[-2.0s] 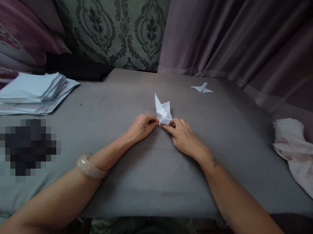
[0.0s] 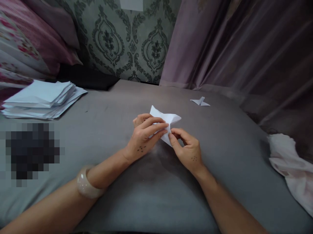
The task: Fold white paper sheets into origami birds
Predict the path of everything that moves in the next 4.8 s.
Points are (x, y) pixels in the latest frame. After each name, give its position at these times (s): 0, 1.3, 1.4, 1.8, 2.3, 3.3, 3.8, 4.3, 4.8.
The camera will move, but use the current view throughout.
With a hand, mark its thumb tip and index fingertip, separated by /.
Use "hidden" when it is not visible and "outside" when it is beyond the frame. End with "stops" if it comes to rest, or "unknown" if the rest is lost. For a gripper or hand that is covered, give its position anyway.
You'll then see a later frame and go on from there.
partly folded white origami paper: (165, 122) (165, 122) (165, 120) (172, 126) (173, 128) (175, 132) (174, 133) (176, 136) (174, 133)
left hand: (166, 130)/(168, 126) (166, 135)/(171, 131) (164, 135)/(170, 132) (163, 128)/(167, 127) (160, 129)/(164, 126) (162, 131)/(165, 128) (162, 133)/(165, 129) (165, 137)/(172, 132) (165, 137)/(168, 134)
right hand: (171, 135)/(168, 135) (174, 138)/(167, 135) (174, 139)/(167, 135) (187, 129)/(188, 123) (179, 134)/(185, 121) (182, 135)/(180, 128) (186, 133)/(180, 129) (184, 134)/(178, 132) (182, 137)/(177, 135)

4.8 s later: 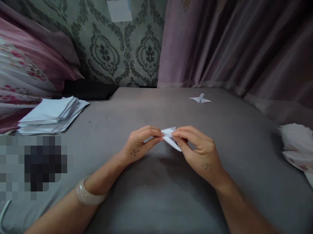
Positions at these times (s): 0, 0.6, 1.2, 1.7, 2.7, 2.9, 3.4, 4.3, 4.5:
left hand: (161, 140)/(164, 137) (163, 142)/(167, 138) (161, 137)/(161, 136) (162, 138)/(159, 137) (163, 138)/(160, 125) (162, 135)/(161, 128) (160, 133)/(162, 127) (164, 142)/(166, 139) (165, 144)/(168, 142)
right hand: (177, 138)/(171, 137) (176, 140)/(169, 137) (177, 141)/(170, 140) (180, 138)/(173, 136) (180, 135)/(174, 133) (179, 135)/(174, 134) (178, 134)/(173, 132) (170, 144)/(168, 132) (169, 143)/(166, 139)

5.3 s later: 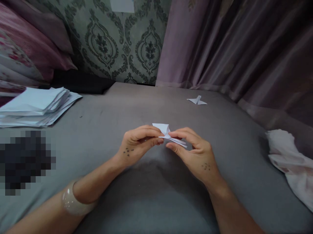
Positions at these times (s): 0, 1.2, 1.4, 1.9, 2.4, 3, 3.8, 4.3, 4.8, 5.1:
partly folded white origami paper: (166, 134) (163, 124) (166, 129) (168, 134) (165, 134) (167, 143) (167, 146) (164, 133) (162, 134) (161, 136)
left hand: (162, 141)/(165, 139) (156, 140)/(167, 139) (157, 141)/(167, 139) (161, 139)/(166, 135) (160, 138)/(165, 134) (162, 142)/(166, 139) (163, 142)/(169, 141) (158, 134)/(160, 131) (159, 135)/(159, 133) (162, 140)/(166, 137)
right hand: (168, 143)/(168, 138) (180, 136)/(178, 132) (180, 134)/(180, 136) (177, 137)/(176, 129) (180, 135)/(175, 133) (172, 140)/(169, 137) (170, 142)/(167, 141) (178, 137)/(174, 136) (175, 141)/(175, 141) (171, 142)/(166, 134)

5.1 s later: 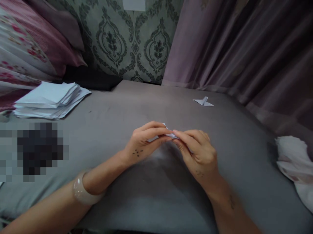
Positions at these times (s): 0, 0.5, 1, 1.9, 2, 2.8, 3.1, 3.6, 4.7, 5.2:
partly folded white origami paper: (169, 135) (168, 136) (169, 130) (170, 127) (169, 127) (171, 127) (170, 125) (170, 127) (169, 135) (169, 136)
left hand: (169, 138)/(174, 135) (167, 133)/(168, 135) (160, 128)/(156, 134) (156, 127)/(159, 124) (156, 126)/(158, 123) (155, 130)/(160, 127) (157, 127)/(155, 121) (158, 126)/(154, 121) (162, 141)/(164, 138) (159, 136)/(163, 133)
right hand: (178, 141)/(174, 133) (181, 137)/(176, 135) (189, 133)/(186, 133) (188, 129)/(186, 129) (188, 129)/(186, 129) (184, 131)/(187, 123) (185, 129)/(189, 122) (183, 130)/(187, 121) (173, 138)/(172, 127) (180, 141)/(171, 130)

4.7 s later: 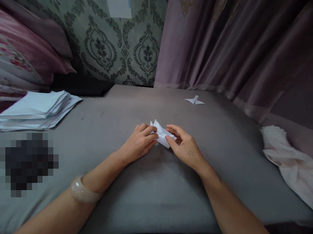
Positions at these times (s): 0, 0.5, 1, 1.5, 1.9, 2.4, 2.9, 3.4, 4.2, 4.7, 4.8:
partly folded white origami paper: (163, 135) (162, 136) (163, 131) (167, 123) (169, 129) (168, 134) (164, 132) (164, 128) (164, 134) stops
left hand: (157, 141)/(158, 138) (153, 136)/(157, 133) (159, 140)/(162, 134) (155, 128)/(154, 129) (159, 130)/(156, 124) (161, 134)/(159, 125) (158, 130)/(158, 126) (154, 132)/(156, 128) (160, 134)/(161, 131) stops
right hand: (166, 137)/(165, 126) (173, 139)/(164, 130) (168, 141)/(165, 131) (177, 128)/(174, 129) (177, 129)/(175, 130) (178, 131)/(177, 132) (171, 133)/(170, 126) (173, 134)/(169, 131) (168, 135)/(164, 130) stops

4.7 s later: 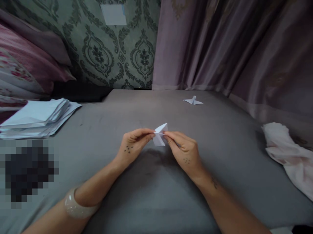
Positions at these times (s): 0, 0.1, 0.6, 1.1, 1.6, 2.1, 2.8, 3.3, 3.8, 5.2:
partly folded white origami paper: (160, 135) (160, 136) (160, 138) (158, 143) (157, 139) (153, 137) (157, 133) (159, 139) (160, 141) (160, 138)
left hand: (155, 137)/(156, 134) (156, 137)/(157, 135) (154, 137)/(155, 135) (158, 140)/(155, 139) (157, 145)/(160, 132) (156, 143)/(154, 129) (152, 134)/(154, 133) (152, 136)/(156, 137) (153, 137)/(157, 138) (156, 141)/(154, 129)
right hand: (168, 137)/(160, 134) (168, 137)/(160, 133) (166, 138)/(161, 135) (161, 142)/(158, 140) (164, 143)/(157, 140) (165, 140)/(159, 133) (166, 138)/(162, 135) (165, 140)/(163, 138) (164, 141)/(168, 136) (164, 140)/(164, 139)

